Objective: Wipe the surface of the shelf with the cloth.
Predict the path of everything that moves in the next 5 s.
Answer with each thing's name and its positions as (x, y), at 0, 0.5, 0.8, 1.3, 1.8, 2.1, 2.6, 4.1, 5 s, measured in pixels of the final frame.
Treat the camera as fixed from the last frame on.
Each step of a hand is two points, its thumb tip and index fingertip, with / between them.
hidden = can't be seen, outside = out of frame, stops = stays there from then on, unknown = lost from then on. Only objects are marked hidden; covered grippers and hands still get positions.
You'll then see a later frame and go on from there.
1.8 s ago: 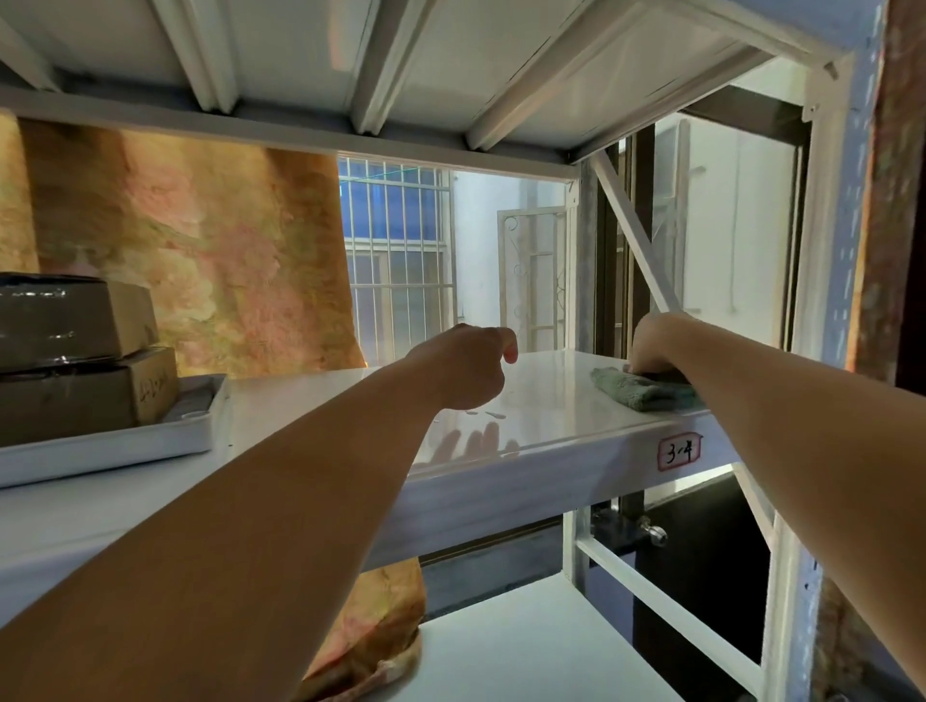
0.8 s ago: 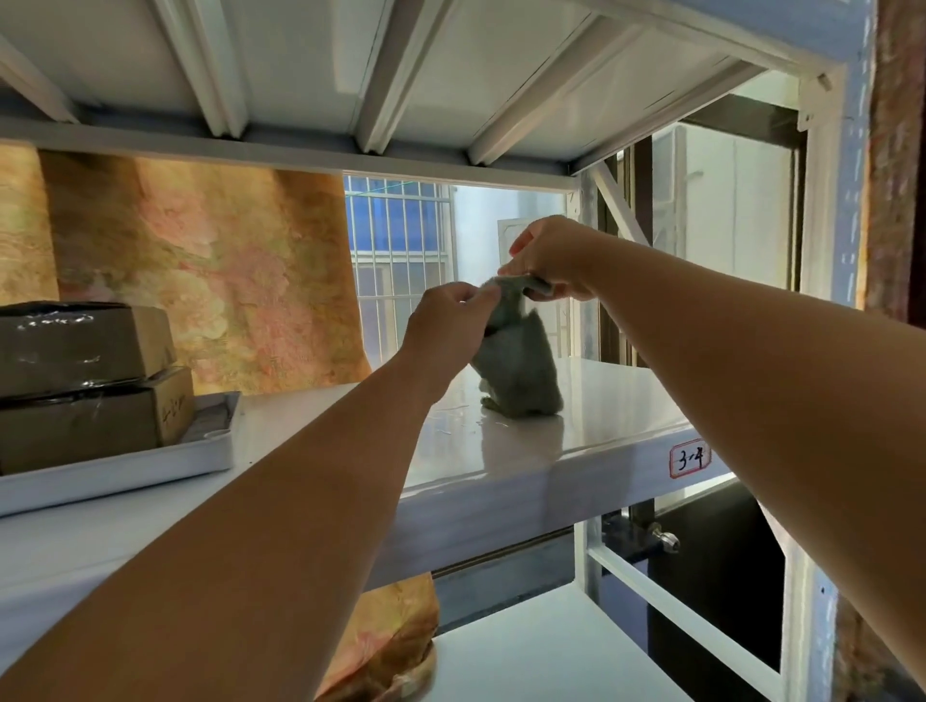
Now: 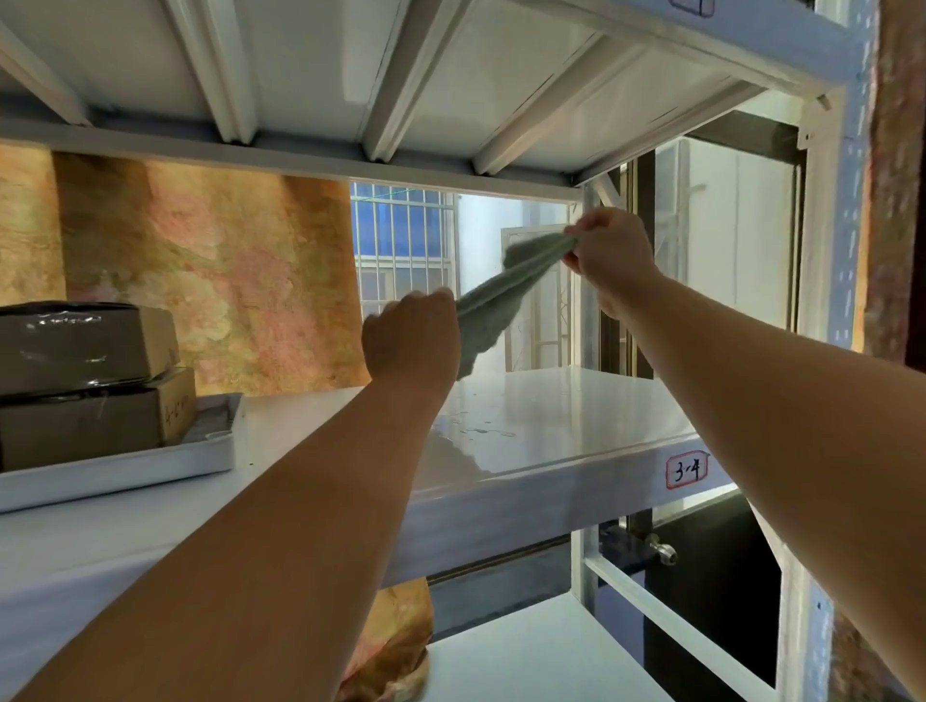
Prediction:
green cleaning cloth: (499, 300) (484, 338) (465, 396) (390, 427) (359, 447) (338, 472) (280, 470) (346, 445) (429, 428)
left hand: (446, 309)/(443, 305) (397, 298)/(395, 299) (366, 369)/(365, 373) (261, 419)/(294, 409) (227, 459)/(237, 406) (207, 466)/(210, 417) (203, 477)/(194, 452) (285, 437)/(302, 415) (423, 495)/(414, 466)
right hand: (570, 246)/(562, 239) (587, 305)/(576, 306) (558, 341)/(550, 342) (369, 389)/(361, 381) (329, 443)/(337, 424) (326, 471)/(312, 446) (249, 460)/(269, 448) (319, 436)/(321, 423) (415, 421)/(411, 415)

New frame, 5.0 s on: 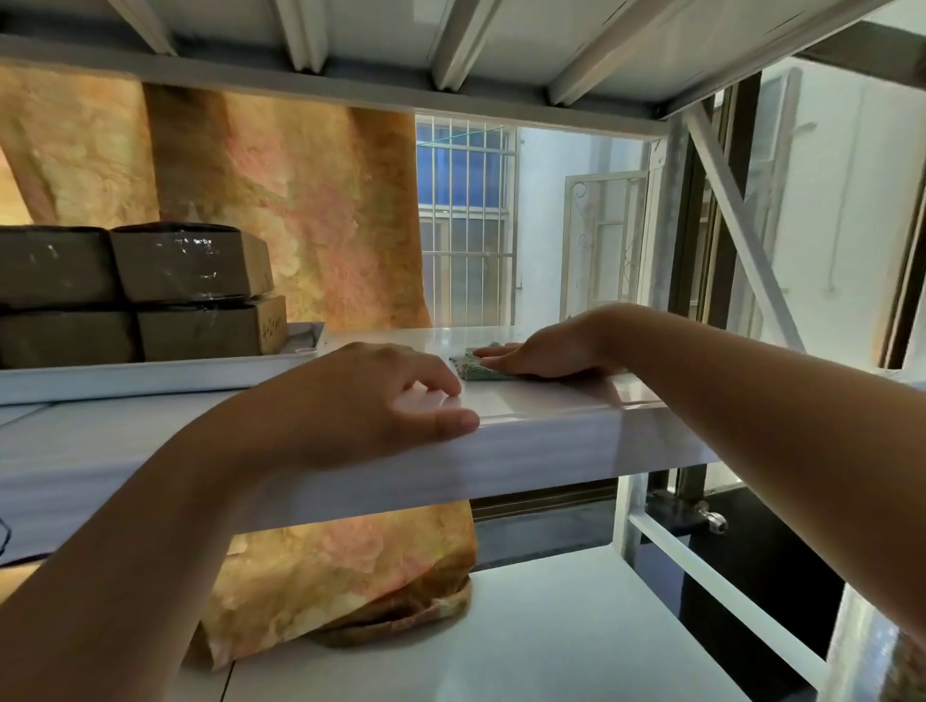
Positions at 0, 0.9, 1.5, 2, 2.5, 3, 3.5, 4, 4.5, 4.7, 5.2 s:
green cleaning cloth: (489, 366) (540, 348) (672, 388) (658, 368) (586, 342) (602, 337) (728, 357) (736, 366) (594, 369) (604, 364) (677, 352)
left hand: (491, 418)/(477, 396) (483, 424)/(481, 388) (646, 407)/(616, 400) (652, 411)/(647, 400) (644, 388)/(636, 396) (618, 388)/(617, 393) (620, 385)/(610, 400) (598, 373)/(588, 397) (472, 307)/(471, 316) (465, 311)/(464, 322) (549, 364)/(547, 381)
right hand: (477, 357)/(471, 354) (498, 341)/(537, 341) (646, 398)/(604, 373) (600, 363)/(582, 355) (553, 335)/(588, 362) (572, 330)/(606, 348) (686, 353)/(696, 387) (703, 391)/(677, 377) (425, 408)/(422, 395) (429, 386)/(426, 406) (638, 347)/(690, 368)

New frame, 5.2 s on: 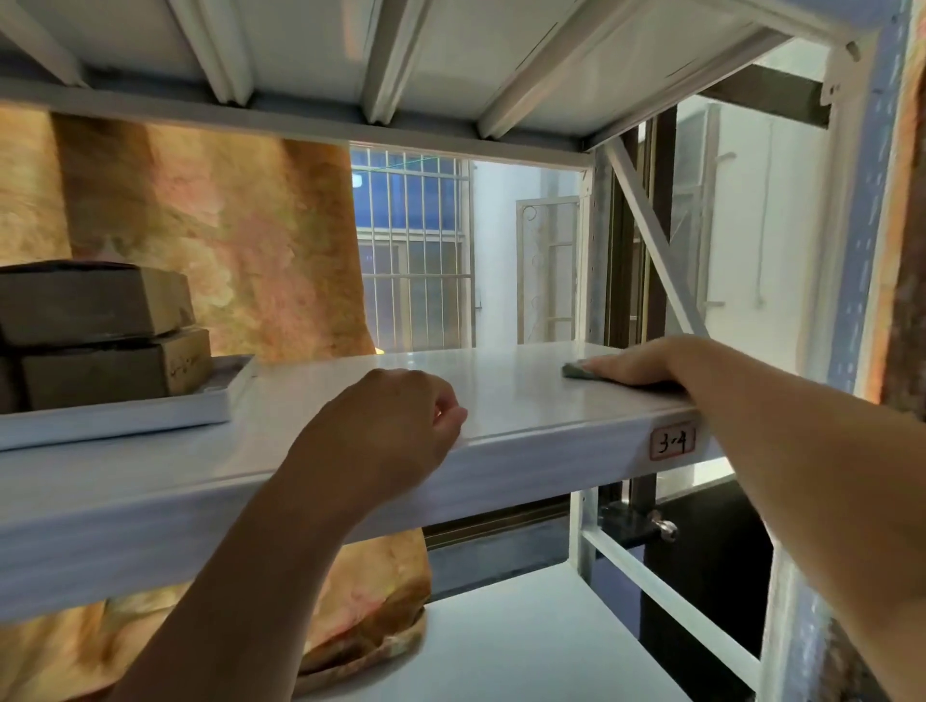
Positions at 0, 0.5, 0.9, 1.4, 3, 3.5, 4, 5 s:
green cleaning cloth: (600, 372) (662, 375) (596, 398) (394, 424) hidden hidden (414, 415) (328, 405)
left hand: (463, 393)/(466, 409) (469, 397)/(457, 425) (481, 385)/(478, 363) (395, 338)/(412, 350) unknown
right hand: (561, 369)/(616, 387) (602, 368)/(652, 404) (483, 387)/(494, 384) (361, 452)/(364, 471) unknown

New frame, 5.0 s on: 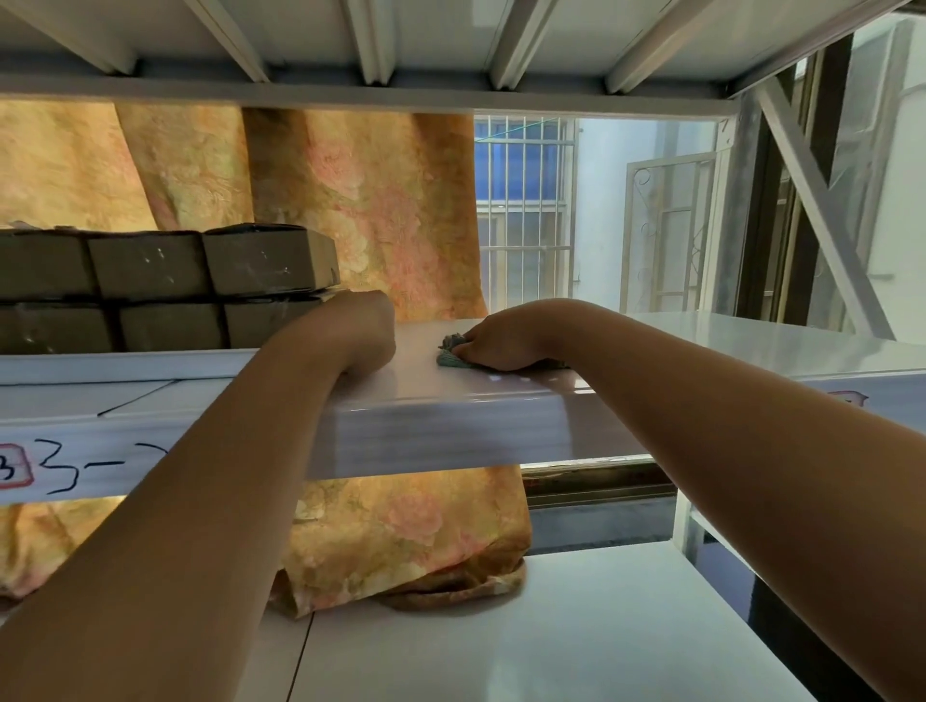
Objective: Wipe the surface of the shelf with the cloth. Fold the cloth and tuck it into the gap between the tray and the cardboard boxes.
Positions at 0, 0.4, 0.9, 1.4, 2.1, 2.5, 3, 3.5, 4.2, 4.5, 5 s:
green cleaning cloth: (466, 355) (458, 351) (492, 354) (516, 363) (487, 334) (495, 348) (557, 362) (572, 359) (541, 263) (549, 253) (562, 350)
left hand: (370, 336)/(377, 352) (405, 337)/(410, 337) (487, 346)/(491, 330) (468, 321)/(499, 322) (480, 346)/(493, 366) (488, 351)/(493, 331) (488, 346)/(495, 361) (500, 306)/(462, 355) (427, 233)/(427, 231) (426, 197)/(427, 195) (504, 356)/(495, 352)
right hand: (454, 342)/(474, 352) (442, 342)/(460, 343) (490, 351)/(480, 348) (516, 362)/(494, 356) (479, 337)/(520, 355) (489, 350)/(501, 344) (598, 378)/(573, 326) (731, 367)/(711, 374) (669, 191)/(649, 200) (656, 188)/(641, 199) (621, 339)/(612, 336)

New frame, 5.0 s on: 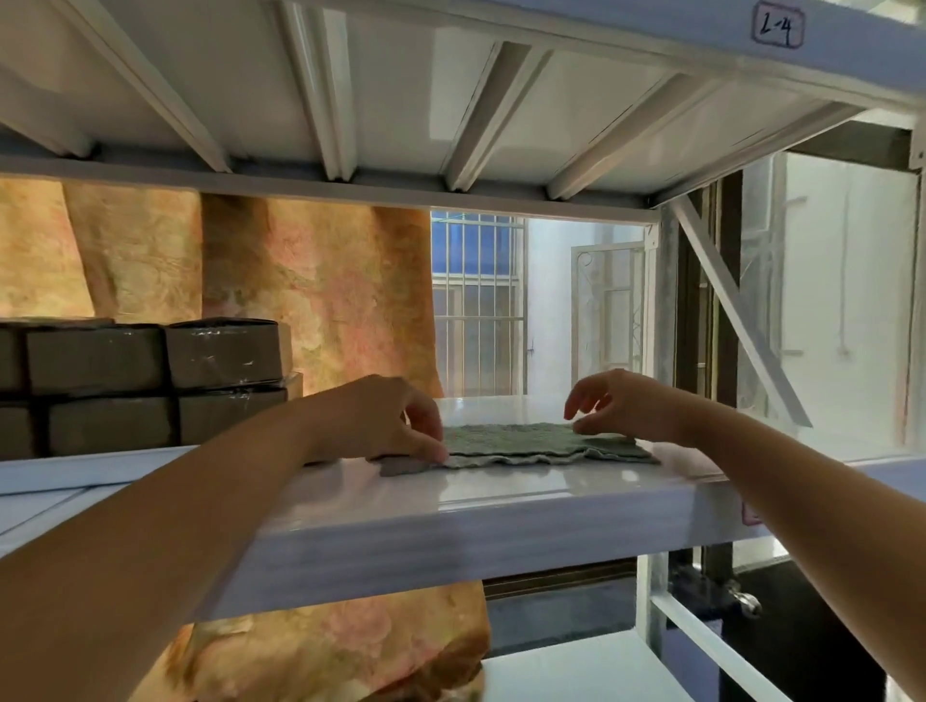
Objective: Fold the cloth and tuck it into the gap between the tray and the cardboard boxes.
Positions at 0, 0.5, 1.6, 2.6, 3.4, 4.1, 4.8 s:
green cleaning cloth: (514, 444) (502, 445) (522, 435) (504, 428) (512, 444) (517, 445) (513, 389)
left hand: (456, 454)/(447, 449) (404, 446)/(407, 448) (421, 443)/(419, 431) (398, 365)/(407, 370) (382, 444)/(386, 447) (424, 463)/(404, 466) (399, 339)/(408, 339)
right hand: (570, 430)/(562, 427) (600, 441)/(586, 444) (606, 381)/(592, 383) (606, 402)/(590, 388) (634, 432)/(612, 431) (638, 460)/(635, 458) (644, 354)/(630, 365)

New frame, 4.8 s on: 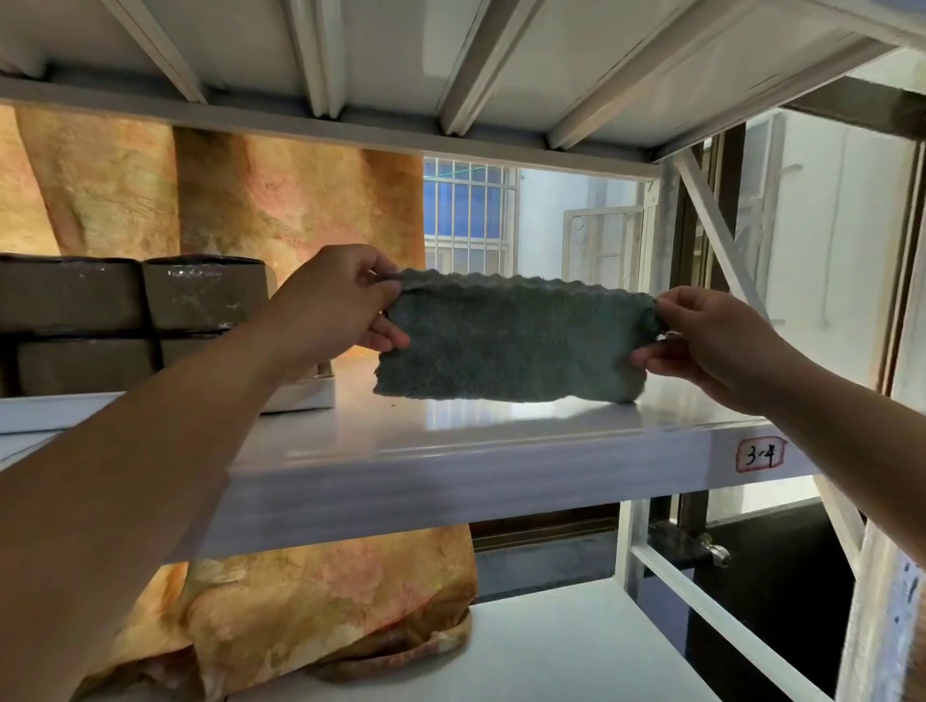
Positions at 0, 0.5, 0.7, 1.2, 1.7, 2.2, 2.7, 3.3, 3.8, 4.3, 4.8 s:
green cleaning cloth: (514, 337) (504, 320) (508, 378) (517, 387) (486, 376) (438, 391) (409, 388) (418, 401) (437, 397) (477, 392) (476, 382)
left hand: (396, 282)/(405, 282) (385, 265)/(392, 282) (419, 385)/(425, 349) (460, 359)/(437, 390) (446, 375)/(422, 347) (394, 385)/(409, 361) (369, 376)/(401, 367) (366, 384)/(413, 370) (362, 383)/(410, 378) (462, 420)/(445, 406) (449, 394)/(445, 384)
right hand: (647, 304)/(633, 315) (610, 330)/(601, 294) (615, 375)/(600, 375) (613, 356)/(599, 346) (504, 354)/(485, 264) (420, 343)/(428, 348) (405, 387)/(391, 370) (433, 394)/(405, 390) (466, 382)/(434, 391) (522, 417)/(490, 402) (521, 364)/(502, 369)

